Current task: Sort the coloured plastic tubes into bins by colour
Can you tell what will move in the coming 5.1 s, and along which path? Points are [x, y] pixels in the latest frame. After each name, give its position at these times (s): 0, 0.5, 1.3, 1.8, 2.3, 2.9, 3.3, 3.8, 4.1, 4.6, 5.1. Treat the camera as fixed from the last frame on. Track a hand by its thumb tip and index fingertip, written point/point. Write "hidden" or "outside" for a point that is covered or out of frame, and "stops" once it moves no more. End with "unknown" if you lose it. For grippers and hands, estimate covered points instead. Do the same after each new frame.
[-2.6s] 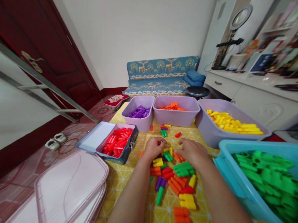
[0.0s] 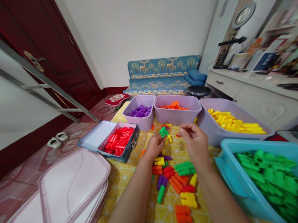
green double tube piece: [164, 132] [177, 130] [177, 131] [177, 131] [177, 131] [177, 131] [177, 131] [169, 137] hidden hidden hidden
red tube: [179, 135] [179, 135] [179, 135] [179, 135] [179, 135] [179, 135] [179, 135] [175, 140] [177, 151] [177, 151] hidden
green multi-tube block: [185, 168] [185, 168] [185, 168] [185, 168] [185, 168] [185, 168] [185, 168] [185, 168] [185, 168] [185, 168] [182, 162]
green tube: [161, 194] [161, 194] [161, 194] [161, 194] [161, 194] [161, 194] [161, 194] [161, 194] [161, 194] [161, 194] [176, 188]
purple double tube piece: [162, 181] [162, 181] [162, 181] [162, 181] [162, 181] [162, 181] [162, 181] [162, 181] [162, 181] [162, 181] [176, 169]
yellow double tube piece: [159, 161] [159, 161] [159, 161] [159, 161] [159, 161] [159, 161] [159, 161] [159, 161] [159, 161] [159, 161] [164, 155]
left hand: [165, 140]/[168, 137] [163, 139]/[167, 136] [172, 131]/[172, 125] [165, 132]/[164, 129] [169, 129]/[169, 127] [171, 133]/[171, 126] [171, 134]/[173, 133] [171, 142]/[173, 131] [169, 139]/[168, 137] [153, 190]/[152, 151] [175, 169]/[162, 139]
right hand: [181, 130]/[180, 128] [173, 142]/[172, 131] [176, 142]/[180, 130] [176, 141]/[180, 130] [177, 139]/[180, 132] [175, 139]/[178, 128] [175, 140]/[179, 127] [172, 143]/[169, 129] [170, 141]/[168, 133] [169, 142]/[167, 137] [171, 140]/[169, 136]

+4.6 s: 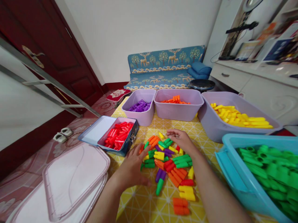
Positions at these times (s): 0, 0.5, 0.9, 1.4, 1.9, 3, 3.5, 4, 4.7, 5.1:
green double tube piece: hidden hidden [180, 130] [180, 130] [180, 130] [180, 130] [176, 137] [174, 135] [260, 129] hidden
green multi-tube block: [183, 161] [181, 156] [181, 157] [178, 156] [169, 140] [175, 151] stops
green tube: [160, 186] [175, 181] [175, 181] [174, 177] [163, 178] stops
yellow tube: [191, 173] [191, 173] [191, 173] [188, 174] hidden [183, 161] stops
purple double tube piece: [161, 175] [175, 163] [175, 164] [175, 164] [173, 158] stops
orange multi-tube block: [177, 176] [182, 173] [182, 175] [183, 173] [175, 179] stops
yellow double tube piece: [159, 155] [163, 149] hidden hidden hidden hidden hidden hidden hidden hidden
left hand: [152, 183]/[151, 146] [174, 163]/[161, 134] [172, 149]/[168, 138] [169, 145]/[167, 136] [163, 146]/[167, 133] [165, 144]/[167, 137] [165, 144]/[168, 136] [168, 140]/[170, 135] stops
right hand: [169, 136]/[167, 132] [171, 134]/[169, 130] [172, 133]/[169, 130] [176, 177]/[184, 154] [169, 139]/[167, 130] [208, 125]/[206, 114] [178, 139]/[172, 134] [173, 137]/[173, 133] [278, 133]/[258, 121] [297, 139]/[267, 121]

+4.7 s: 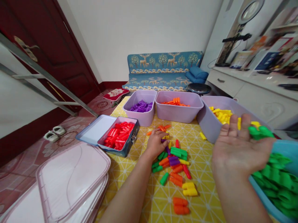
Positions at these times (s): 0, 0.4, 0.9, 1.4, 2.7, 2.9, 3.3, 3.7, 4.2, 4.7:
green multi-tube block: [179, 153] [179, 153] [177, 152] [170, 140] [161, 149] [162, 150] hidden hidden hidden hidden
yellow double tube piece: hidden hidden hidden hidden hidden hidden hidden [170, 146] [170, 137] [169, 138]
left hand: [169, 141]/[170, 135] [169, 141]/[170, 135] [169, 140]/[170, 135] [171, 139]/[169, 128] [156, 129]/[158, 127] [157, 128]/[159, 128] [158, 129]/[161, 130] [160, 132]/[162, 130] [165, 137]/[167, 133] [166, 140]/[169, 136]
right hand: [275, 136]/[257, 125] [291, 142]/[265, 125] [181, 155]/[175, 146] [175, 134]/[171, 136] [161, 156]/[159, 141] [163, 156]/[159, 144] [168, 145]/[167, 139] [170, 145]/[167, 142] [173, 138]/[173, 134] [174, 138]/[174, 133]

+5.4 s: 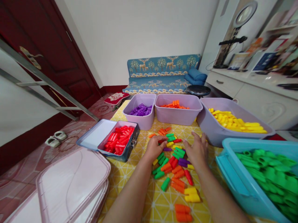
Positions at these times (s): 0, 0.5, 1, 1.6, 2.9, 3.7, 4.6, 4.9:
yellow tube: [201, 136] [184, 136] hidden hidden hidden hidden hidden hidden
right hand: [185, 140]/[192, 133] [188, 139]/[194, 133] [176, 146]/[171, 139] [172, 148]/[168, 140] [172, 140]/[170, 138] [190, 130]/[186, 126] [178, 137]/[179, 144] [196, 130]/[191, 129]

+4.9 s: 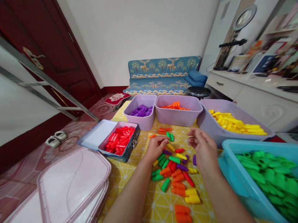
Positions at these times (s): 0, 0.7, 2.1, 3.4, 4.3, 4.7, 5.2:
orange double tube piece: [162, 131] [162, 131] [162, 131] [163, 134] [169, 141] [171, 144] [163, 103]
left hand: [168, 140]/[170, 139] [166, 139]/[169, 138] [164, 140]/[167, 136] [168, 141]/[169, 138] [167, 137]/[168, 137] [165, 135]/[167, 135] [164, 135]/[166, 136]
right hand: [196, 131]/[191, 130] [171, 147]/[171, 147] [188, 132]/[191, 123] [172, 150]/[172, 151] [170, 142]/[170, 136] [172, 143]/[171, 137] [183, 131]/[186, 121]

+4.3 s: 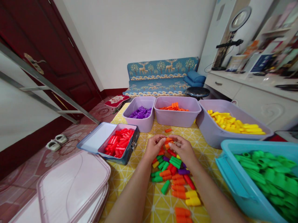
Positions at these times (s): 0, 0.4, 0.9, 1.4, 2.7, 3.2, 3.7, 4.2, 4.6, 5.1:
red tube: [172, 152] [172, 152] [172, 152] [170, 151] [142, 129] hidden hidden hidden hidden hidden
orange double tube piece: [168, 142] [170, 145] [160, 105] hidden hidden hidden hidden hidden hidden hidden
orange tube: hidden hidden hidden hidden [159, 157] [159, 157] [158, 155] [164, 141] [163, 133] [164, 136]
orange tube: hidden hidden hidden hidden hidden hidden hidden [169, 140] [166, 143] [191, 124]
left hand: [166, 139]/[167, 138] [164, 137]/[166, 137] [163, 137]/[165, 137] [163, 139]/[162, 142] [145, 131]/[147, 130] [127, 132]/[133, 132] [139, 130]/[148, 129] [170, 144]/[170, 138] [162, 136]/[164, 135] [164, 137]/[164, 136]
right hand: [169, 143]/[169, 137] [171, 144]/[170, 139] [181, 132]/[184, 122] [173, 153]/[173, 150] [176, 136]/[176, 135] [177, 135]/[176, 135] [164, 156]/[160, 151] [171, 140]/[169, 143] [167, 146]/[166, 146] [191, 131]/[189, 127]

